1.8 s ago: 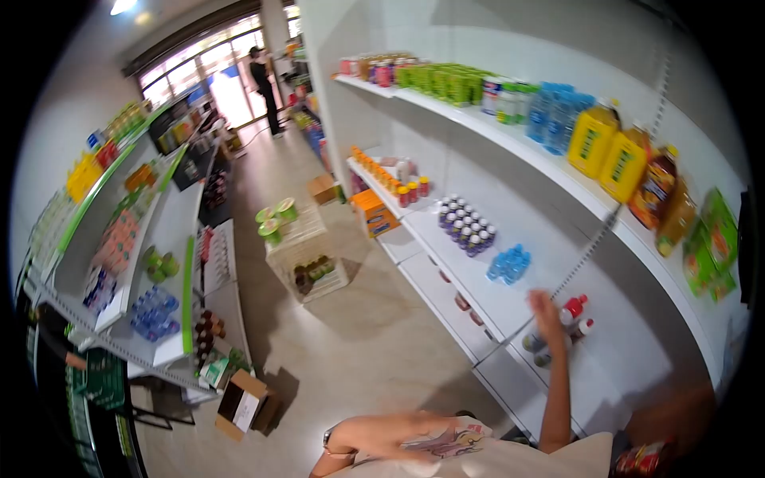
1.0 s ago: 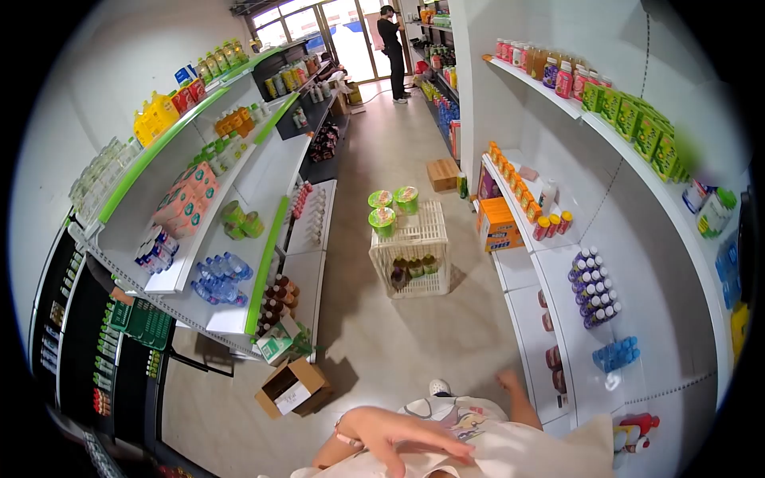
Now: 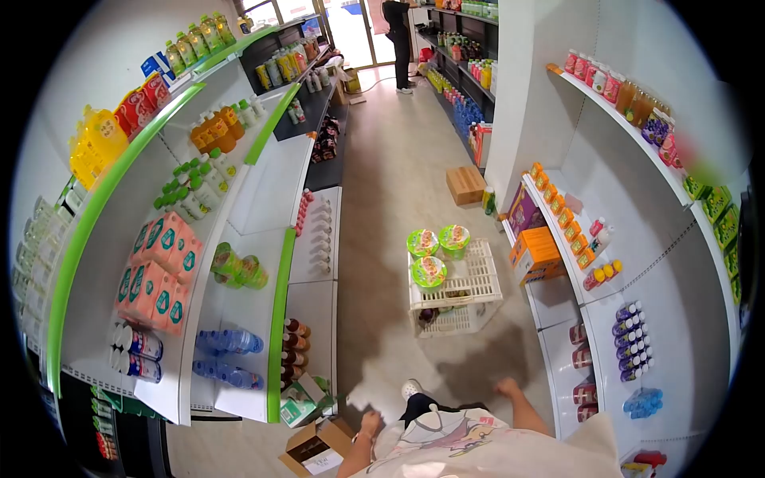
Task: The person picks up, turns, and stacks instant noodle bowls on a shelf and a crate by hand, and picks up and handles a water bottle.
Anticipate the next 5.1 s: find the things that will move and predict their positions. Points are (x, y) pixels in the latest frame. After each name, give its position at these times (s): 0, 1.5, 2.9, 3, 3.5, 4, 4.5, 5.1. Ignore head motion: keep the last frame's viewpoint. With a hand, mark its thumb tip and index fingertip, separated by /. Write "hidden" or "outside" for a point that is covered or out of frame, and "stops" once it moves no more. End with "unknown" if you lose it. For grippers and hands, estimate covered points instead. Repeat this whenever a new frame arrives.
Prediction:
green instant noodle bowl: (428, 274) (430, 270) (499, 354) (515, 380) outside outside hidden hidden
left hand: (377, 412)/(381, 415) (428, 264)/(416, 264) (486, 327)/(492, 327) (509, 352)/(515, 353) outside outside unknown
right hand: (494, 390)/(496, 391) (443, 273)/(444, 269) (497, 387)/(509, 376) (500, 411)/(514, 401) outside unknown

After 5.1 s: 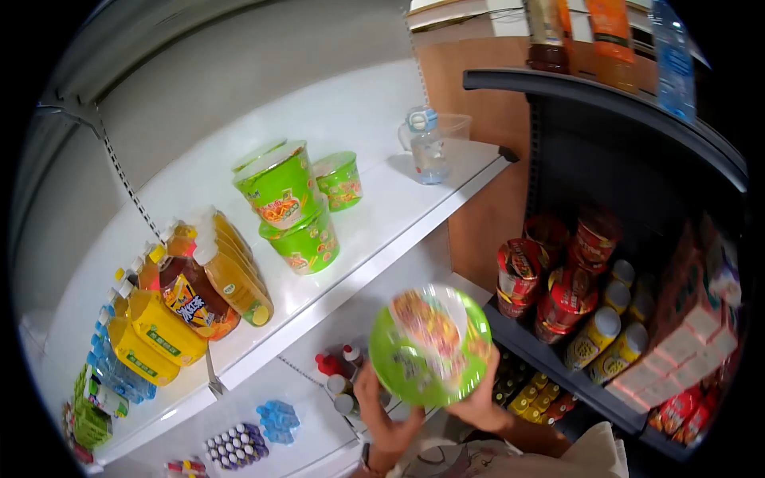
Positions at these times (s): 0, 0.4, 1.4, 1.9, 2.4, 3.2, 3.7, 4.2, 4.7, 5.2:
green instant noodle bowl: (430, 345) (373, 205) (366, 199) stops
left hand: (416, 397)/(373, 365) (411, 243)/(367, 217) outside/(418, 452) outside outside outside unknown
right hand: (430, 401)/(477, 337) (394, 233)/(416, 180) (395, 267)/(396, 252) outside outside unknown

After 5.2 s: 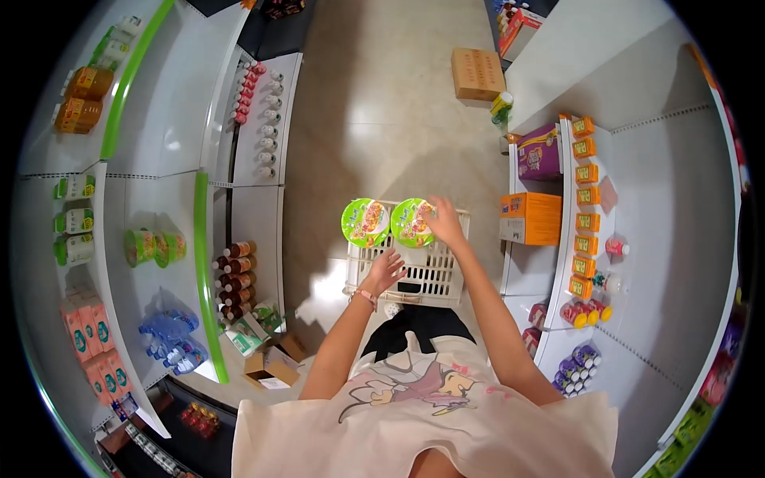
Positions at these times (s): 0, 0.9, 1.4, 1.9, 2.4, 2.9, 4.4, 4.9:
green instant noodle bowl: (414, 222) (357, 333) (305, 463) outside outside outside outside outside
left hand: (391, 250)/(395, 249) (332, 360)/(337, 351) outside outside outside outside outside outside
right hand: (423, 214)/(432, 197) (352, 350)/(360, 333) (294, 476)/(289, 469) outside outside outside outside outside

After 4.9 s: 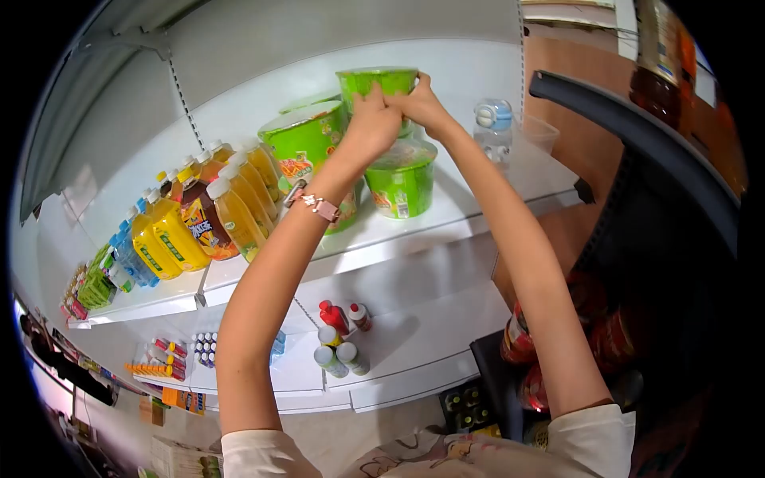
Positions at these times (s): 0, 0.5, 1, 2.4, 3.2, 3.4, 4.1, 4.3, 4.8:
green instant noodle bowl: (377, 93) (377, 111) (159, 232) hidden hidden hidden hidden hidden hidden
left hand: (395, 103)/(379, 89) (440, 257)/(449, 219) outside/(280, 465) unknown
right hand: (375, 98)/(416, 78) (366, 113)/(402, 90) (175, 260)/(164, 212) (220, 449)/(219, 446) (183, 472)/(186, 472) (167, 477)/(170, 477) (169, 464)/(174, 463) (142, 461)/(145, 461) (137, 469)/(140, 471)

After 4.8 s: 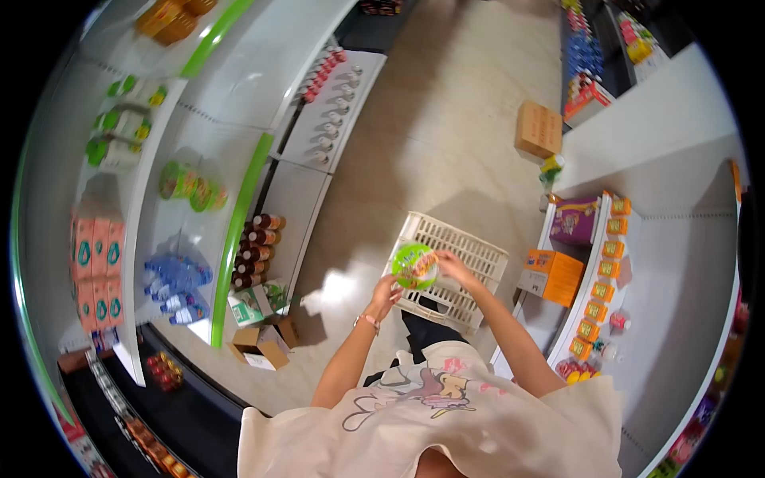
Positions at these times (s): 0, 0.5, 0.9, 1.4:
green instant noodle bowl: (415, 266) (354, 366) outside outside
left hand: (395, 276)/(398, 275) (333, 390)/(336, 388) outside outside
right hand: (436, 259)/(433, 254) (364, 357)/(362, 350) outside outside

